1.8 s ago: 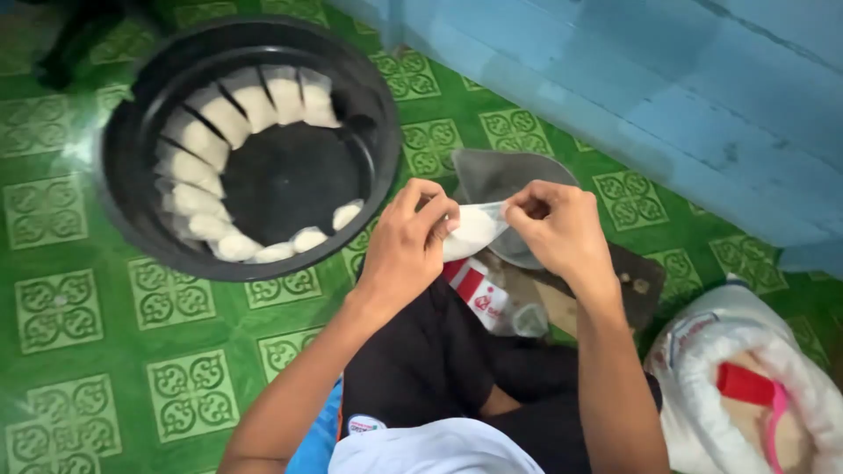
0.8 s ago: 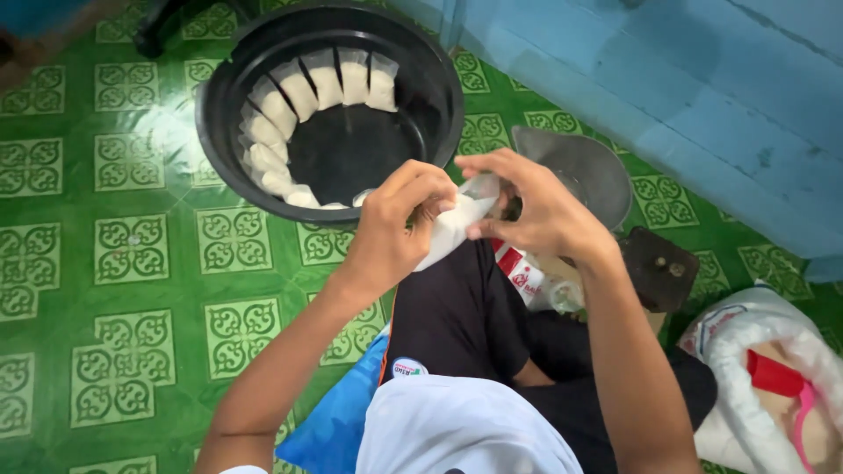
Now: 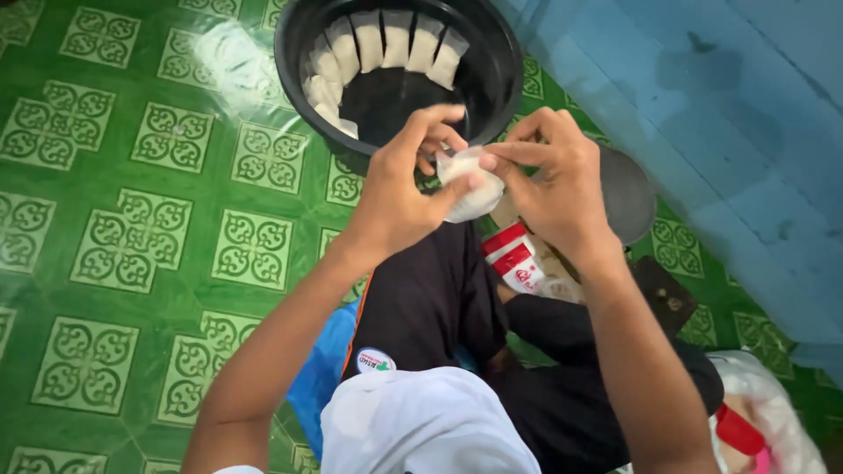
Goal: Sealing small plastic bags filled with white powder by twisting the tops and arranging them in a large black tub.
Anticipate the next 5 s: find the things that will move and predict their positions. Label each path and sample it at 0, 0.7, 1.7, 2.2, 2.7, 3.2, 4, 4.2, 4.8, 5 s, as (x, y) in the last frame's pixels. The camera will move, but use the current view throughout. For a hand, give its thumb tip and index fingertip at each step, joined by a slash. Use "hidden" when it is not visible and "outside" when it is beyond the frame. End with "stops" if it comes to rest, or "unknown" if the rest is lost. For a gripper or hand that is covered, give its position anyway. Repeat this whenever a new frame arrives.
small plastic bag of white powder: (470, 184) (438, 121) (466, 67) (471, 108) (469, 91) (469, 83) stops
left hand: (480, 175)/(461, 118) (434, 100)/(438, 100) (251, 239)/(234, 244) (250, 241)/(232, 240) (253, 237)/(232, 241) (251, 231)/(236, 238) (250, 222)/(231, 231) (251, 232)/(228, 241) (250, 235)/(231, 242) (251, 241)/(230, 245)
right hand: (481, 154)/(484, 153) (458, 99)/(457, 93) (483, 54)/(487, 59) (491, 102)/(491, 112) (487, 80)/(488, 106) (443, 95)/(461, 90) (400, 65)/(409, 46) (385, 62)/(386, 41) (361, 64)/(351, 54) (355, 80)/(338, 74)

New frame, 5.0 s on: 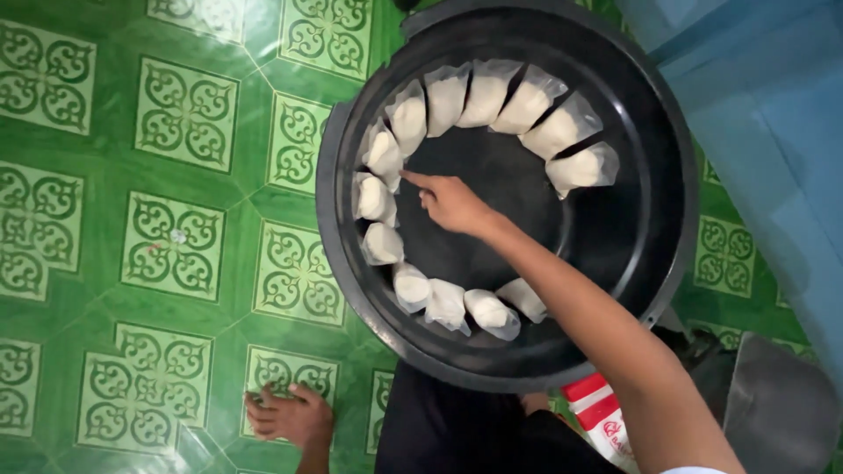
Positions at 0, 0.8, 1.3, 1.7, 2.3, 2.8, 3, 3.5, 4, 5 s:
small plastic bag of white powder: (524, 298) (524, 298) (524, 298) (524, 298) (532, 295) (522, 287) (526, 291) (597, 386) (593, 424) outside
left hand: (287, 387)/(262, 388) (291, 386)/(265, 386) (289, 389)/(265, 388) (289, 388)/(267, 388) (291, 387)/(268, 385) (293, 386)/(260, 383) (324, 392)/(277, 397) outside/(599, 399) outside outside
right hand: (427, 191)/(400, 172) (458, 262)/(425, 277) (494, 301)/(462, 315) (549, 294)/(515, 308) (577, 302)/(585, 290) (564, 291)/(562, 300) (567, 292)/(561, 299) (688, 451)/(694, 460) outside outside

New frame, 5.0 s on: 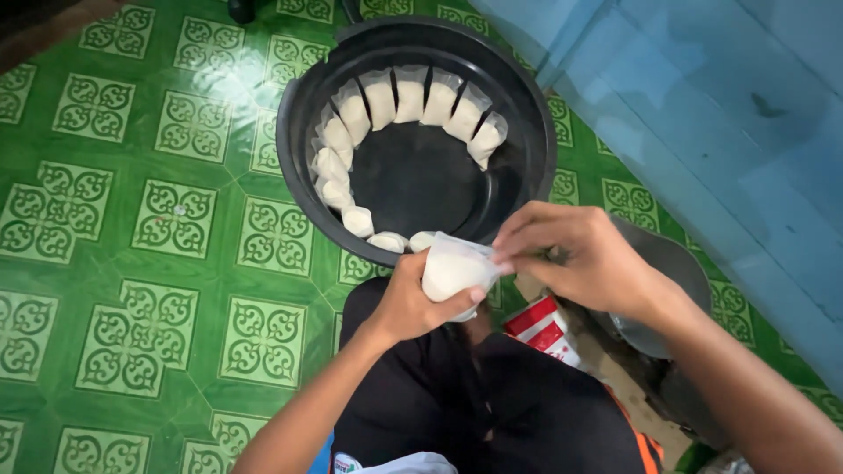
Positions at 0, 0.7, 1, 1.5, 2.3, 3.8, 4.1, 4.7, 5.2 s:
small plastic bag of white powder: (456, 271) (427, 263) (425, 268) (423, 292) (409, 325) (444, 328) (437, 346) (452, 333) (434, 268)
left hand: (483, 293)/(470, 273) (453, 280)/(445, 258) (455, 284)/(449, 260) (451, 316)/(438, 303) (445, 341)/(414, 336) (476, 330)/(470, 322) (465, 352)/(445, 345) (480, 349)/(463, 329) (462, 277)/(442, 271)
right hand: (499, 266)/(491, 262) (481, 349)/(511, 167) (461, 302)/(487, 243) (433, 337)/(475, 285) (440, 309)/(481, 308) (421, 278)/(472, 281) (415, 287)/(470, 290) (435, 277)/(498, 285) (468, 261)/(462, 215)

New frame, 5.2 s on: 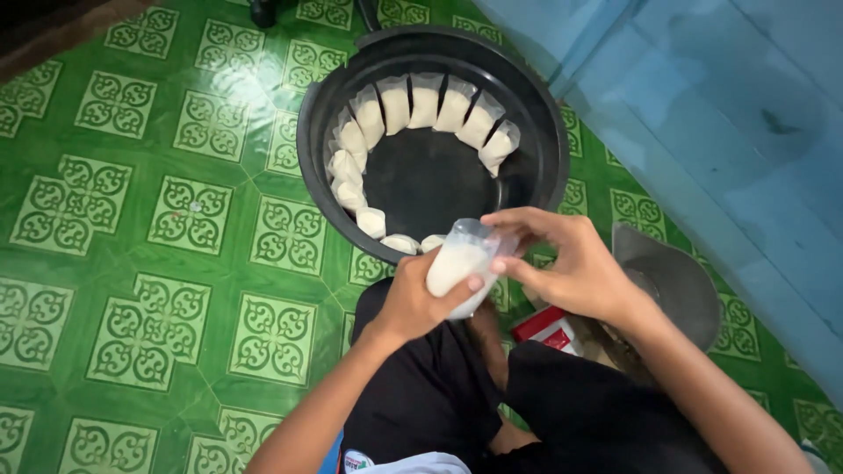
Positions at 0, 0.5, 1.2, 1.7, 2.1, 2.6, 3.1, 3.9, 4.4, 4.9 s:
small plastic bag of white powder: (461, 269) (467, 237) (466, 246) (477, 253) (485, 256) (475, 254) (473, 257) (470, 264) stops
left hand: (482, 280)/(460, 274) (463, 246)/(456, 212) (471, 272)/(463, 202) (458, 265)/(448, 239) (444, 261)/(446, 262) (450, 268)/(443, 256) (444, 263)/(445, 263) (447, 260)/(448, 261) (444, 273)/(442, 266) (434, 265)/(433, 277)
right hand: (491, 264)/(485, 218) (486, 230)/(484, 233) (484, 232)/(478, 235) (492, 235)/(485, 236) (488, 244)/(494, 248) (474, 266)/(478, 241) (479, 272)/(484, 258) (470, 264)/(482, 251) (466, 275)/(484, 245) (478, 262)/(483, 261)

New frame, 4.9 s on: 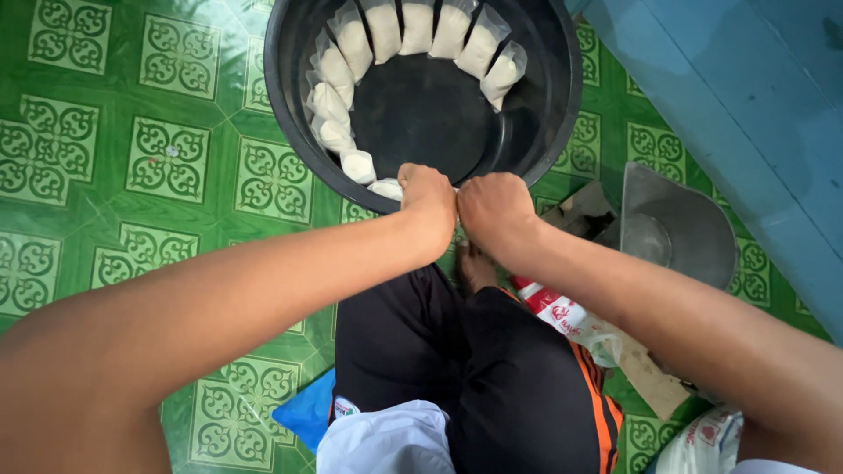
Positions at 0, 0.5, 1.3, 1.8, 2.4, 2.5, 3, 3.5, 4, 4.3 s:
small plastic bag of white powder: (464, 210) (463, 210) (462, 218) (460, 223) (456, 237) (455, 241) (451, 253) (454, 251) (457, 250) (459, 237)
left hand: (426, 212)/(425, 225) (448, 212)/(433, 195) (439, 219)/(445, 223) (422, 208)/(421, 219) (421, 204)/(441, 184) (417, 206)/(449, 179) (427, 244)/(420, 250) (431, 220)/(436, 228) (430, 233)/(417, 252) (428, 231)/(413, 248)
right hand: (476, 207)/(481, 206) (479, 194)/(482, 189) (473, 229)/(481, 210) (478, 212)/(484, 218) (485, 203)/(488, 194) (486, 205)/(487, 200) (468, 245)/(482, 250) (488, 225)/(493, 222) (478, 230)/(486, 233) (484, 225)/(481, 219)

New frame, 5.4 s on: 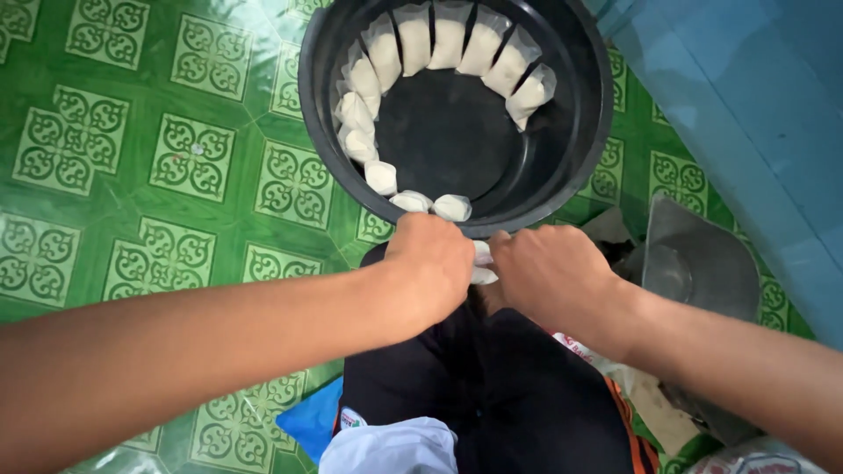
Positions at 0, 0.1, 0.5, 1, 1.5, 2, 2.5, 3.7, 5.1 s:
small plastic bag of white powder: (482, 263) (481, 259) (476, 261) (471, 247) (465, 236) (456, 271) (454, 295) (467, 307) (448, 287)
left hand: (449, 257)/(439, 276) (450, 261)/(438, 272) (457, 258)/(440, 246) (493, 297)/(497, 234) (497, 266)/(479, 232) (491, 289)/(473, 279) (484, 308)/(452, 314) (483, 283)/(474, 298) (478, 286)/(441, 307)
right hand: (517, 261)/(521, 263) (514, 262)/(520, 260) (509, 266)/(516, 263) (497, 253)/(516, 264) (486, 259)/(527, 254) (484, 267)/(500, 274) (491, 280)/(526, 293) (476, 272)/(467, 281) (476, 261)/(479, 264)

